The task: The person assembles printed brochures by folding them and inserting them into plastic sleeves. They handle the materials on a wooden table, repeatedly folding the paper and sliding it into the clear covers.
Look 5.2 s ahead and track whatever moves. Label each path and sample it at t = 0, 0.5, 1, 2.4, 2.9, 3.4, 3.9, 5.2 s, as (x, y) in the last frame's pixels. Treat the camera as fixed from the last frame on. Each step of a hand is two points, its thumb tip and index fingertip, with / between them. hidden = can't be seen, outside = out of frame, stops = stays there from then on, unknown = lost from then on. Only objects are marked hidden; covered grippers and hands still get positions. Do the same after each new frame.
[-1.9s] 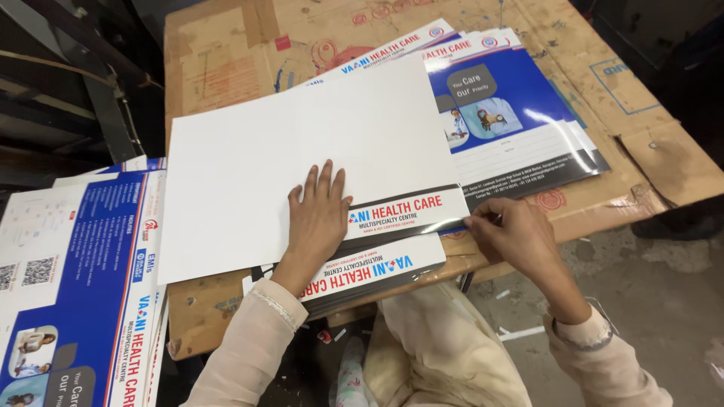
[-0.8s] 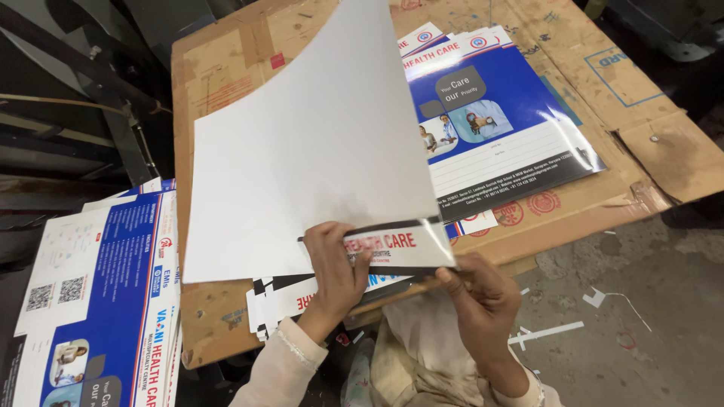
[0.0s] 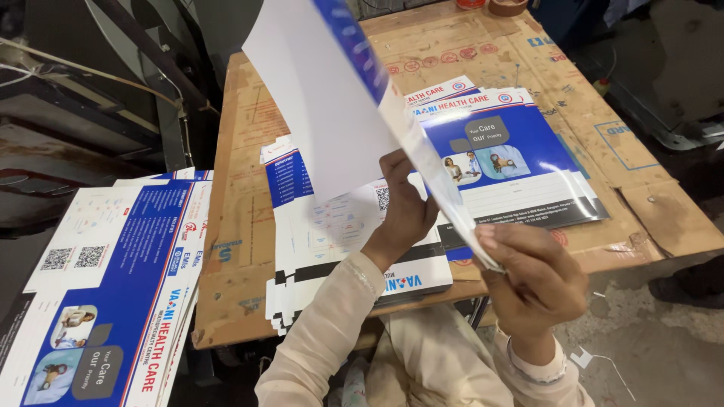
blue and white printed folder: (356, 113) (356, 124) (374, 124) (351, 124) (402, 149) (358, 209) (354, 268) (85, 324)
blue and white printed folder: (464, 181) (464, 181) (464, 181) (464, 181) (464, 181) (464, 181) (464, 181) (425, 189)
left hand: (441, 191)/(429, 164) (443, 209)/(428, 179) (453, 276)/(460, 276) (433, 250)/(439, 242) (494, 330)/(494, 296) (356, 276)/(361, 264) outside (111, 368)/(73, 364)
right hand: (480, 245)/(493, 236) (468, 271)/(496, 273) (486, 288)/(500, 285) (494, 269)/(516, 267) (567, 209)/(541, 244) (461, 297)/(447, 287) (417, 238)/(382, 220) (353, 318)/(344, 288)

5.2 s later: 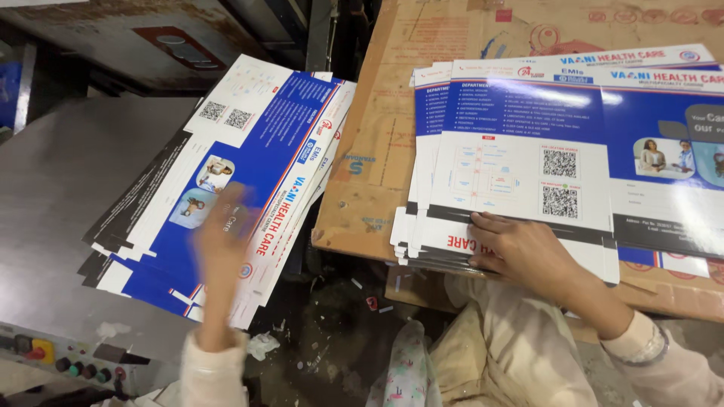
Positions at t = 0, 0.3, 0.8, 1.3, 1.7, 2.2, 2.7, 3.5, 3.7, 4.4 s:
blue and white printed folder: (600, 158) (604, 168) (582, 5) (490, 84) (477, 82) (491, 87) (475, 93) (693, 101) (693, 109) (698, 114)
left hand: (252, 218)/(226, 203) (439, 254)/(446, 240) (558, 57)/(579, 14) (483, 161)/(482, 158) (494, 130)/(471, 129) (515, 155)/(520, 115) (493, 143)/(491, 117) (528, 177)/(555, 154) (525, 208)/(536, 178) (526, 214)/(519, 181)
right hand: (475, 259)/(473, 228) (486, 237)/(486, 217) (571, 207)/(580, 173) (600, 183)/(593, 178) (595, 148)/(612, 138) (504, 136)/(515, 94) (566, 143)/(608, 99) (560, 198)/(554, 185) (539, 208)/(538, 194) (544, 214)/(559, 201)

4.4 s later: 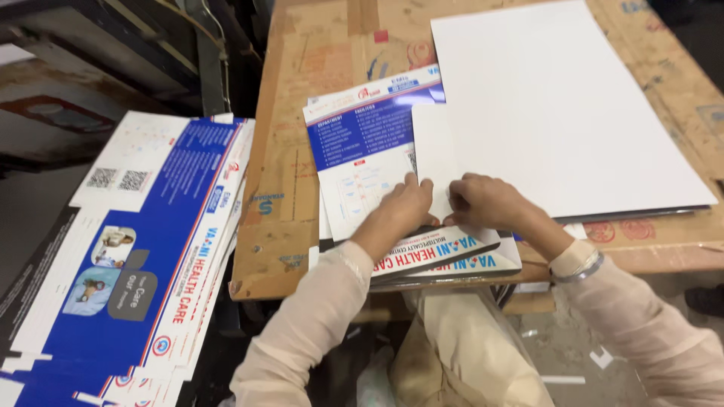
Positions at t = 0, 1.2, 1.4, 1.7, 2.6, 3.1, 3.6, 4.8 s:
blue and white printed folder: (549, 113) (534, 116) (533, 114) (533, 113) (530, 112) (528, 109) (524, 110) (519, 110)
left hand: (437, 228)/(425, 197) (439, 218)/(444, 207) (439, 219)/(444, 211) (442, 221)/(443, 211) (439, 221)/(444, 214) (444, 222)/(444, 213) (444, 222)/(448, 214) (442, 221)/(449, 209)
right hand: (451, 225)/(461, 210) (449, 211)/(449, 205) (450, 212)/(450, 206) (451, 215)/(450, 209) (452, 219)/(453, 215) (517, 201)/(516, 192) (457, 219)/(456, 213) (461, 219)/(461, 210)

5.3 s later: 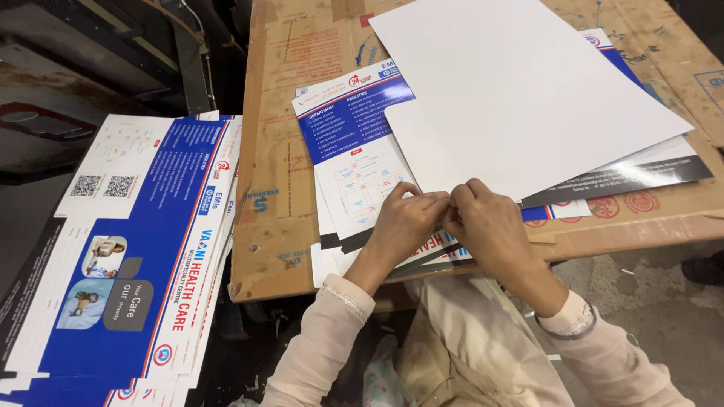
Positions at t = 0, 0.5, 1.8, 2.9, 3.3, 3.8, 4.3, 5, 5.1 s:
blue and white printed folder: (507, 93) (504, 100) (408, 126) (412, 125) (410, 126) (414, 124) (439, 138) (445, 160) (444, 153)
left hand: (444, 213)/(446, 202) (447, 216)/(443, 206) (409, 184)/(395, 160) (481, 173)/(478, 152) (451, 173)/(447, 147) (505, 185)/(502, 152) (435, 170)/(430, 143) (431, 220)/(423, 179) (425, 231)/(417, 185)
right hand: (450, 210)/(460, 204) (695, 268)/(712, 256) (542, 208)/(552, 216) (445, 268)/(494, 201) (472, 257)/(533, 194) (487, 257)/(539, 193) (512, 303)/(527, 249) (535, 280)/(524, 266) (528, 284)/(523, 259)

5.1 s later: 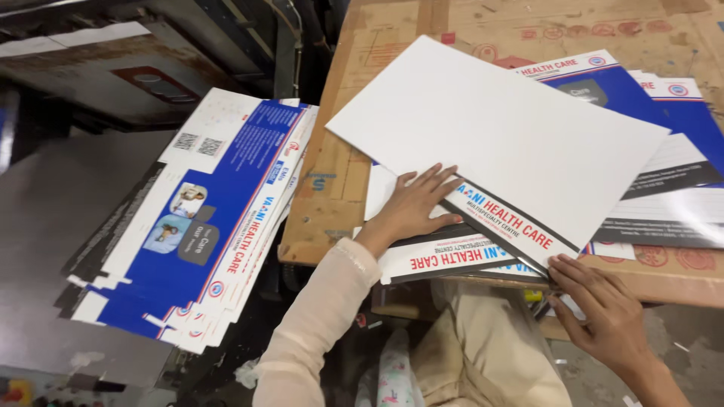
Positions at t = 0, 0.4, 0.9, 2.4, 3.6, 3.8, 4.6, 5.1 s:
blue and white printed folder: (492, 153) (473, 151) (487, 161) (523, 179) (532, 184) (518, 174) (375, 149) (158, 232)
left hand: (460, 226)/(459, 182) (467, 241)/(466, 192) (526, 265)/(542, 245) (466, 272)/(475, 260) (470, 258)/(478, 254) (452, 247)/(457, 234) (183, 216)/(177, 206) (101, 300)/(102, 309)
right hand: (558, 291)/(557, 265) (578, 285)/(562, 254) (552, 276)/(546, 265) (484, 287)/(510, 266) (482, 269)/(496, 264) (525, 266)/(527, 237) (574, 90)/(562, 60) (457, 237)/(439, 196)

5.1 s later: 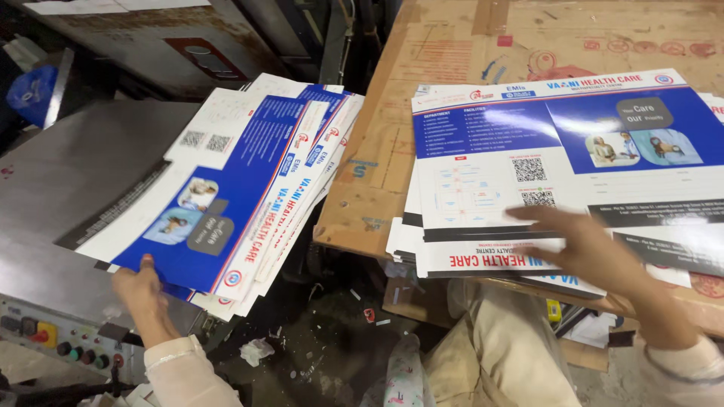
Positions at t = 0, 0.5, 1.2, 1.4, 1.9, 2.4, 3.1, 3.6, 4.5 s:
blue and white printed folder: (209, 192) (220, 178) stops
blue and white printed folder: (560, 158) (580, 167) (595, 92) (698, 112) (572, 134) (532, 141) (515, 138) (522, 144) (527, 137)
left hand: (151, 248)/(150, 256) (308, 271)/(283, 249) (483, 197)/(491, 160) (649, 259)/(697, 238) (506, 209)/(517, 193) (516, 215)/(518, 209) (537, 201)/(547, 174) (569, 218)/(582, 179) (516, 209)/(512, 176)
right hand: (524, 255)/(510, 208) (465, 284)/(462, 253) (522, 250)/(508, 228) (642, 292)/(637, 257) (662, 292)/(648, 254) (673, 282)/(653, 253) (608, 219)/(609, 210) (525, 198)/(543, 158) (685, 257)/(677, 252)

